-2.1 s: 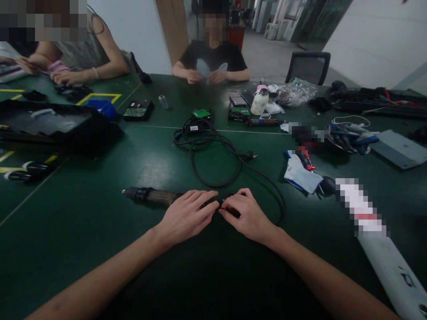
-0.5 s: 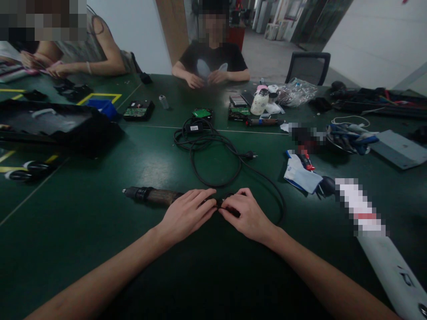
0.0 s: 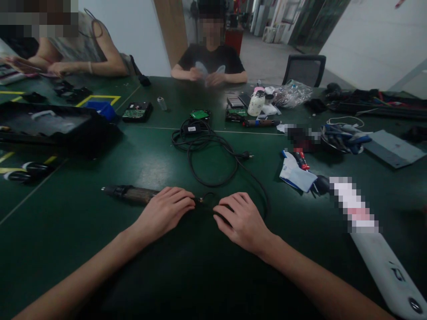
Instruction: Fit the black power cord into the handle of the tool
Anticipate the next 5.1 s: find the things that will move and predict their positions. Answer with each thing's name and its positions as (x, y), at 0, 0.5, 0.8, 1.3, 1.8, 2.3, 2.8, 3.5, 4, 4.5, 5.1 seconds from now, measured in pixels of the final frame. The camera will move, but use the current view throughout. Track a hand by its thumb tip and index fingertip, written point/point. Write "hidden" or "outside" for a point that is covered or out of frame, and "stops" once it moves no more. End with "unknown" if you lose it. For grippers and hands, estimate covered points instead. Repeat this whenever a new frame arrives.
black and brown electric screwdriver: (148, 196) (15, 206) (26, 204) (153, 200) (184, 204) (184, 198) (182, 193) (174, 195) stops
black power cord: (236, 164) (200, 174) (210, 184) (239, 167) (238, 166) (235, 166) (235, 164) stops
left hand: (189, 206)/(194, 204) (86, 189)/(87, 187) (120, 196)/(121, 194) (227, 237)/(233, 234) (224, 265)/(229, 262) (200, 221)/(206, 217) (220, 205)/(224, 194) (214, 212)/(216, 203) (215, 211)/(221, 204) stops
right hand: (217, 216)/(214, 211) (217, 223)/(207, 211) (218, 223)/(208, 215) (212, 319)/(215, 314) (207, 318)/(216, 312) (222, 227)/(219, 222) (229, 205)/(223, 203) (227, 212)/(229, 217) stops

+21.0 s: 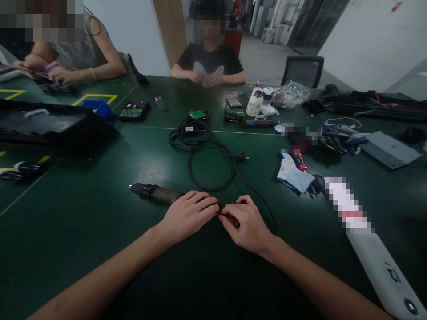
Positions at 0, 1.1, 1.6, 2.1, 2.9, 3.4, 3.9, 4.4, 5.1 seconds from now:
black and brown electric screwdriver: (173, 196) hidden (77, 203) (184, 198) (186, 195) (185, 190) (180, 193) (178, 192) (174, 193)
right hand: (222, 217)/(223, 218) (229, 216)/(226, 224) (231, 221)/(228, 227) (215, 284)/(222, 287) (229, 237)/(230, 245) (228, 212)/(226, 213) (226, 219)/(226, 219) (226, 213)/(227, 212) (226, 212)/(225, 212)

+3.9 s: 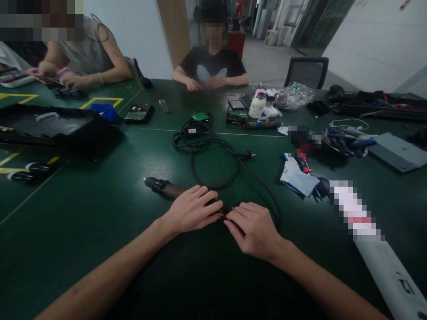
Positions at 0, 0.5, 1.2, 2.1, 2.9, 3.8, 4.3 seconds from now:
right hand: (228, 222)/(227, 222) (227, 215)/(228, 215) (228, 215)/(226, 215) (226, 214)/(228, 219) (226, 213)/(229, 218) stops

